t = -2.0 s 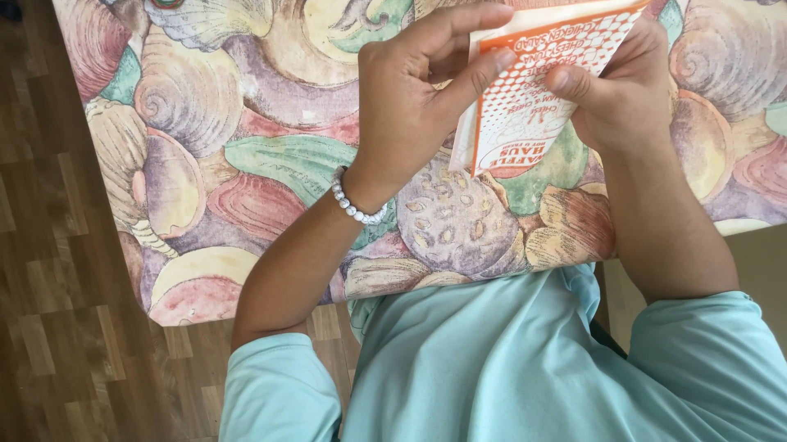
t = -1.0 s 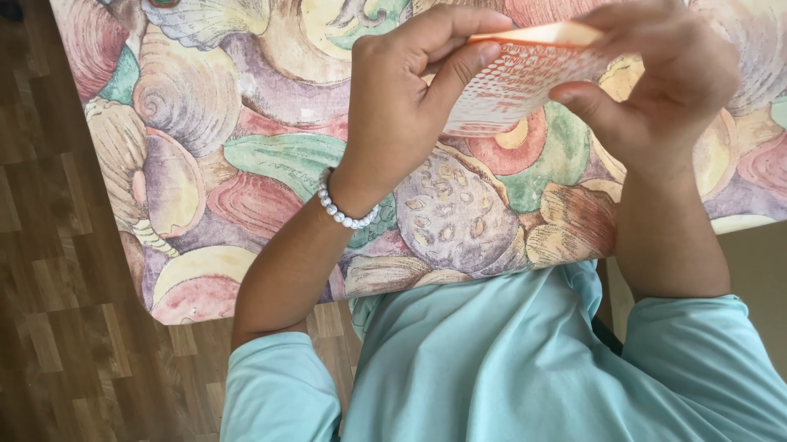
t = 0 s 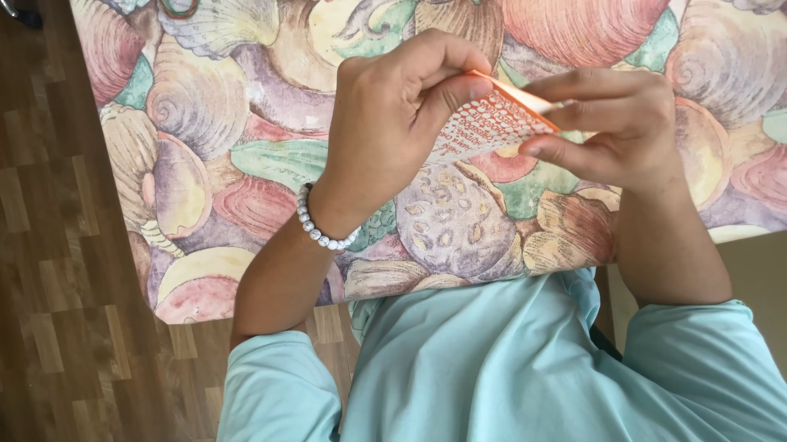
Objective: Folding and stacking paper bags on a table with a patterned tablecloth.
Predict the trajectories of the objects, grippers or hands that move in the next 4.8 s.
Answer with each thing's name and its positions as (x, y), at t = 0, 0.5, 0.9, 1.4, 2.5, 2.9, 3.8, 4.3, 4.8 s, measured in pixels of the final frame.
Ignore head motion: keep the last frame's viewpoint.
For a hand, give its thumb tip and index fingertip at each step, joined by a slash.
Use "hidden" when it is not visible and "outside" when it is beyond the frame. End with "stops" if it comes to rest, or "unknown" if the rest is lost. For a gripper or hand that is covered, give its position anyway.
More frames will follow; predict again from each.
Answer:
orange and white Waffle Haus paper bag: (492, 118) (505, 118) (505, 118) (505, 91) (528, 105) (535, 61) (538, 114) (534, 111) (531, 110)
left hand: (492, 80)/(484, 74) (502, 84)/(489, 70) (498, 81)/(487, 81) (481, 72)/(475, 67) (470, 55)/(465, 64) (461, 62)/(457, 68) (480, 149)/(484, 97) (481, 160)/(486, 96) (476, 159)/(485, 97)
right hand: (522, 150)/(541, 128) (530, 111)/(545, 92) (532, 109)/(549, 91) (552, 94)/(565, 87) (521, 64)/(566, 1) (487, 94)/(494, 91) (511, 156)/(503, 160) (559, 146)/(545, 146) (587, 143)/(563, 142)

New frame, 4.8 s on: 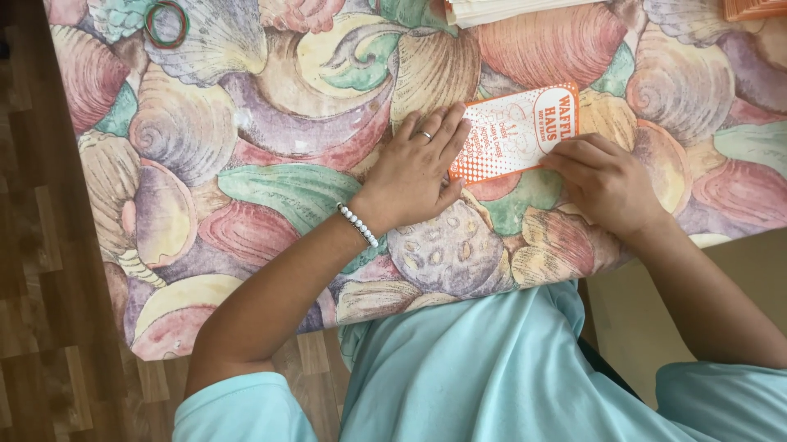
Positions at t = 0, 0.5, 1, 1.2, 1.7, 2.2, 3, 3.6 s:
orange and white Waffle Haus paper bag: (512, 133) (513, 133) (515, 131) (514, 131) (503, 135) (512, 133) (517, 130) (556, 150)
left hand: (463, 178)/(468, 121) (463, 179)/(468, 119) (465, 180)/(469, 118) (465, 180)/(469, 119) (462, 180)/(466, 121) (464, 178)/(483, 133) (466, 181)/(474, 130) (490, 148)/(482, 145)
right hand: (564, 162)/(542, 161) (570, 161)/(544, 159) (570, 163)/(546, 160) (549, 152)/(535, 147) (533, 93)/(513, 92) (545, 171)/(533, 170) (538, 106)/(513, 91) (611, 119)/(612, 98)

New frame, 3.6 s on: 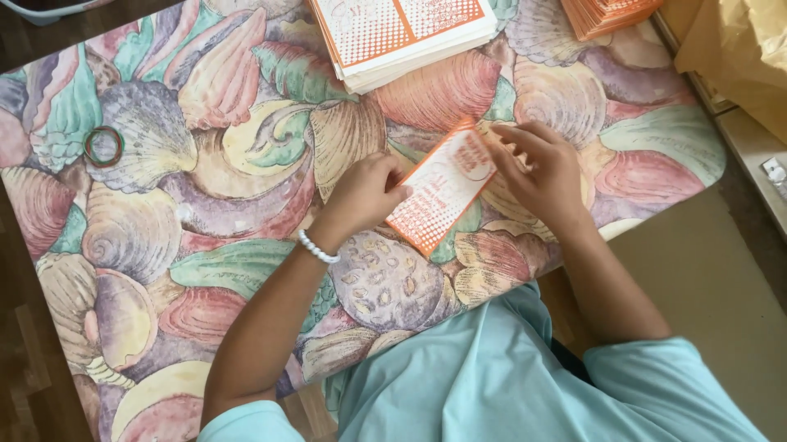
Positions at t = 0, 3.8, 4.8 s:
orange and white Waffle Haus paper bag: (443, 187) (630, 92) (630, 92)
stack of folded orange paper bags: (609, 15) hidden (534, 104)
left hand: (409, 188)/(401, 187) (462, 158)/(440, 127) (504, 134)/(493, 115)

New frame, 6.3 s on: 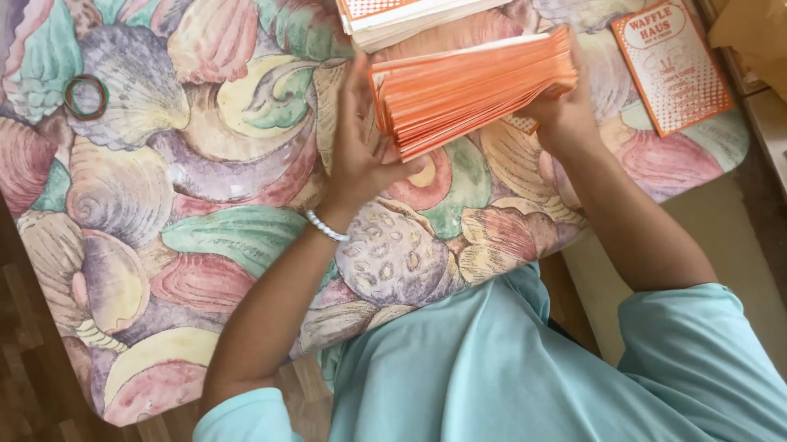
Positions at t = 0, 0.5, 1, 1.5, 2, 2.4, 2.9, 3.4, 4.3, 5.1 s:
stack of folded orange paper bags: (473, 91) (469, 87) (474, 106) (481, 108) (479, 113) (480, 112) (474, 121) (463, 118) (473, 106) (478, 106)
left hand: (427, 151)/(353, 57) (450, 138)/(374, 62) (457, 136)/(431, 97) (454, 141)/(432, 105) (458, 149)/(420, 96) (460, 150)/(411, 82) (460, 150)/(425, 97) (454, 141)/(423, 109) (491, 155)/(460, 53) (463, 118)/(437, 112)
right hand: (509, 95)/(529, 55) (557, 133)/outside (486, 103)/(473, 49) (550, 63)/(523, 53) (537, 62)/(537, 61) (532, 50)/(514, 47) (488, 78)/(482, 69) (476, 175)/(473, 56) (490, 144)/(483, 57) (515, 101)/(513, 71)

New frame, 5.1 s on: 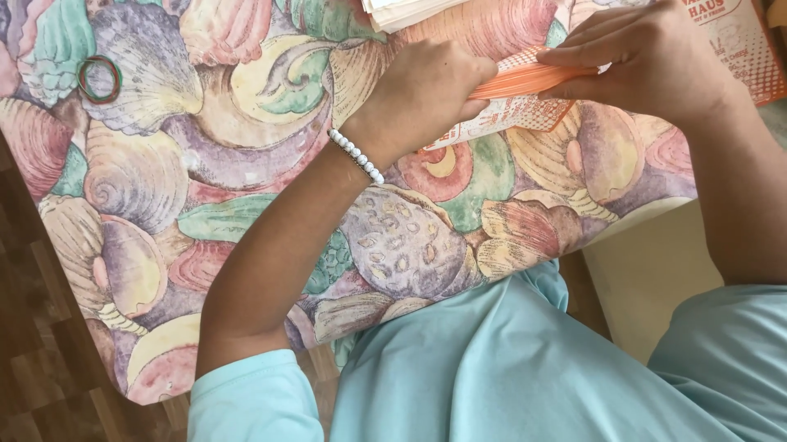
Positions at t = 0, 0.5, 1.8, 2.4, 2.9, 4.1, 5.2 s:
stack of folded orange paper bags: (504, 93) (515, 103) (762, 46) (772, 46) (640, 43) (440, 111) (429, 110)
left hand: (487, 105)/(460, 99) (470, 113)/(448, 107) outside/(698, 7) (717, 27)/outside (596, 28)/outside (394, 130)/(334, 41) (419, 135)/(377, 71)
right hand: (545, 88)/(544, 55) (543, 130)/(547, 78) outside (771, 77)/outside (669, 68)/outside (482, 128)/(499, 47) (469, 142)/(459, 68)

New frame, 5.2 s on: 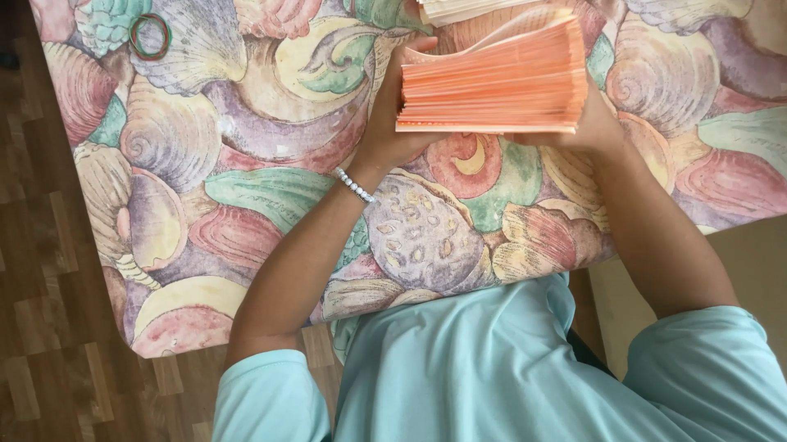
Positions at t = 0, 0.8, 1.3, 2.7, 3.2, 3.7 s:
stack of folded orange paper bags: (492, 86) (494, 77) (485, 85) outside outside outside
left hand: (466, 119)/(434, 50) (466, 101)/(437, 60) (455, 90)/(430, 48) (431, 70)/(404, 1) (428, 64)/(399, 1) (442, 13)/outside
right hand: (510, 135)/(512, 60) (547, 115)/(555, 32) (536, 105)/(558, 103) outside unknown

